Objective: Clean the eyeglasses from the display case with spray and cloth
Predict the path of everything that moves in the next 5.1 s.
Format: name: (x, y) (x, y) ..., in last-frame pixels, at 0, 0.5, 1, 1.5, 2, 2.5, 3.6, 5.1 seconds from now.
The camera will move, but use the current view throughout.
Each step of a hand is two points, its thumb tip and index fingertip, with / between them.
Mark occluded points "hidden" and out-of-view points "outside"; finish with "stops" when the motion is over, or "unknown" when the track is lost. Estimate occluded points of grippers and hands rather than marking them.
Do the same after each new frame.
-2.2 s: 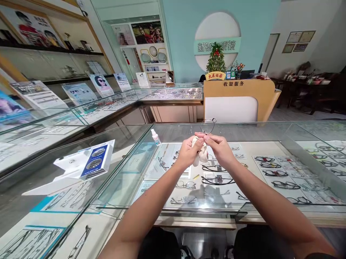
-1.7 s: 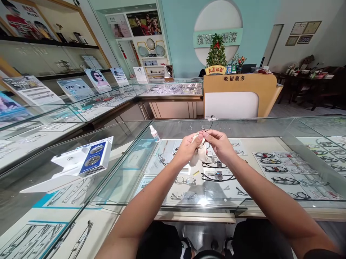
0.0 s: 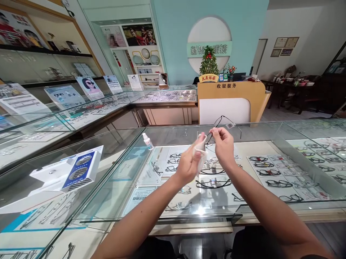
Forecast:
thin round wire-frame eyeglasses: (214, 131) (206, 131) (208, 134) (226, 111) (200, 89) (200, 91) (200, 92) (194, 90)
cream cleaning cloth: (200, 151) (175, 160) stops
left hand: (198, 151)/(202, 134) (181, 137)/(176, 127) (205, 143)/(197, 121) (212, 120)/(206, 97) (192, 102)/(178, 85) (193, 102)/(176, 88) (196, 101)/(176, 90) (190, 100)/(172, 87)
right hand: (213, 126)/(212, 135) (210, 133)/(211, 137) (212, 131)/(213, 139) (227, 102)/(226, 117) (211, 103)/(222, 84) (211, 102)/(221, 85) (213, 101)/(218, 88) (207, 101)/(212, 83)

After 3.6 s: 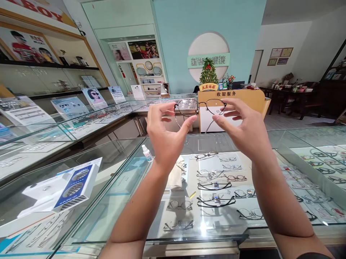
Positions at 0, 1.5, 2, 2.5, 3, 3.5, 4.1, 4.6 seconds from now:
thin round wire-frame eyeglasses: (201, 107) (195, 105) (196, 104) (193, 107) (193, 106) (192, 107) (191, 107) (196, 110)
left hand: (196, 117)/(176, 106) (190, 116)/(172, 104) (192, 119)/(174, 101) (189, 121)/(169, 107) (188, 121)/(167, 104) (188, 118)/(171, 102) (188, 117)/(169, 102) (190, 120)/(173, 103)
right hand: (214, 117)/(219, 102) (208, 116)/(212, 98) (209, 117)/(215, 93) (204, 117)/(211, 99) (203, 117)/(213, 99) (202, 118)/(212, 98) (209, 112)/(210, 103) (218, 107)/(215, 106)

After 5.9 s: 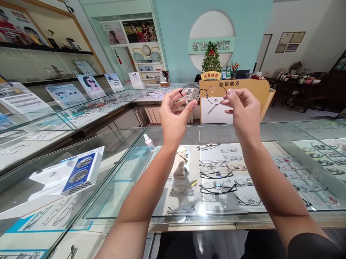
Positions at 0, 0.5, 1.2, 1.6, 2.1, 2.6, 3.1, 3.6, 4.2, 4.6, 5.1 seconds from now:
thin round wire-frame eyeglasses: (203, 94) (205, 95) (211, 115) (211, 116) (210, 116) (212, 110) (202, 104) (211, 142) (215, 151) (212, 153) (212, 153)
left hand: (195, 105)/(182, 90) (200, 104)/(188, 95) (205, 118)/(200, 100) (206, 120)/(203, 100) (208, 118)/(200, 92) (201, 105)/(194, 99) (210, 109)/(207, 115) (210, 141)/(209, 144) (211, 150)/(210, 154) (211, 146)/(210, 148) (210, 144)/(209, 147)
right hand: (229, 89)/(227, 98) (232, 85)/(229, 96) (215, 107)/(217, 112) (211, 114)/(214, 120) (211, 113)/(212, 119) (211, 108)/(211, 113) (205, 112)/(202, 115) (233, 126)/(235, 134) (234, 135)/(239, 141) (234, 135)/(236, 141) (234, 134)/(236, 142)

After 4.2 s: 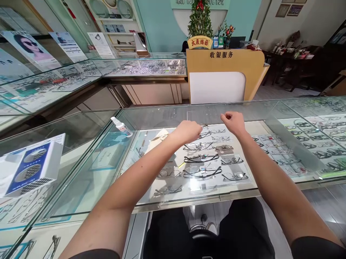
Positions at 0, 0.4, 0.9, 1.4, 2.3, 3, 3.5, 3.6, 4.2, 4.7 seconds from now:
dark-rimmed eyeglasses: (197, 129) (200, 128) (198, 127) (181, 82) (141, 49) (139, 51) (144, 57) (145, 57) (126, 43) (127, 44)
left hand: (195, 134)/(195, 138) (197, 129)/(195, 131) (195, 127)/(195, 130) (186, 84)/(186, 89) (167, 68)/(170, 80) (163, 68)/(165, 80) (167, 74)/(165, 86) (167, 74)/(165, 86) (147, 65)/(147, 79) (155, 67)/(156, 80)
right hand: (222, 116)/(226, 123) (221, 116)/(224, 123) (222, 115)/(223, 124) (210, 101)/(208, 110) (164, 74)/(171, 82) (165, 74)/(171, 81) (166, 77)/(176, 87) (167, 77)/(177, 87) (186, 68)/(191, 83) (169, 65)/(193, 68)

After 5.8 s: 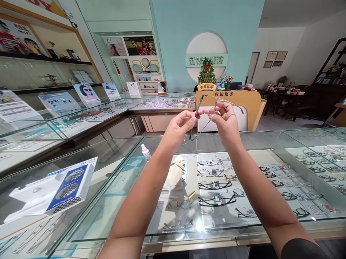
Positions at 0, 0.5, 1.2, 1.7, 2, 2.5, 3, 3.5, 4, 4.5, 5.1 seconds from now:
dark-rimmed eyeglasses: (197, 116) (172, 103) (196, 114) (214, 132) (221, 139) (214, 145) (203, 153) (197, 159) (197, 159) (204, 153) (205, 153)
small white spray bottle: (146, 153) (146, 153) (146, 153) (146, 153) (146, 153) (183, 155) (181, 160) (188, 163) (187, 161) (195, 164) (160, 153)
left hand: (198, 117)/(194, 123) (174, 103)/(173, 110) (196, 118)/(195, 120) (161, 135)/(152, 127) (155, 145)/(151, 142) (188, 151)/(187, 151) (178, 145)/(184, 165) (190, 154)/(192, 166) (187, 152)/(191, 165) (198, 160)/(193, 175) (158, 142)/(163, 151)
right hand: (209, 115)/(218, 107) (209, 119)/(216, 114) (187, 129)/(189, 121) (211, 138)/(207, 134) (218, 145)/(214, 140) (215, 149)/(208, 149) (205, 159)/(198, 162) (201, 165)/(193, 169) (201, 165)/(192, 169) (206, 156)/(198, 158) (208, 154)/(200, 157)

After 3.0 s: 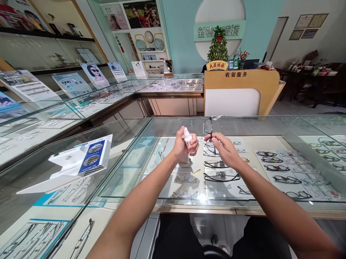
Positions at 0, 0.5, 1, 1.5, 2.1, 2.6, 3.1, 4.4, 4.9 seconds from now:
dark-rimmed eyeglasses: (210, 133) (204, 139) (204, 139) (211, 133) (212, 133) (212, 133) (211, 133) (214, 131) (213, 133)
cream cleaning cloth: (184, 163) (184, 163) (184, 163) (184, 163) (184, 163) (184, 163) (184, 163) (182, 146) (194, 141)
small white spray bottle: (188, 138) (194, 142) (193, 140) (201, 144) (167, 133) (163, 133) stops
left hand: (185, 124)/(190, 144) (196, 133)/(198, 146) (194, 131)/(197, 144) (204, 140)/(199, 153) (165, 122)/(169, 131) (157, 121)/(166, 131) (157, 122)/(168, 130) (183, 127)/(180, 137) (186, 127)/(187, 130)
right hand: (212, 138)/(204, 141) (207, 144)/(199, 148) (207, 144)/(198, 147) (213, 135)/(205, 138) (215, 134)/(207, 137) stops

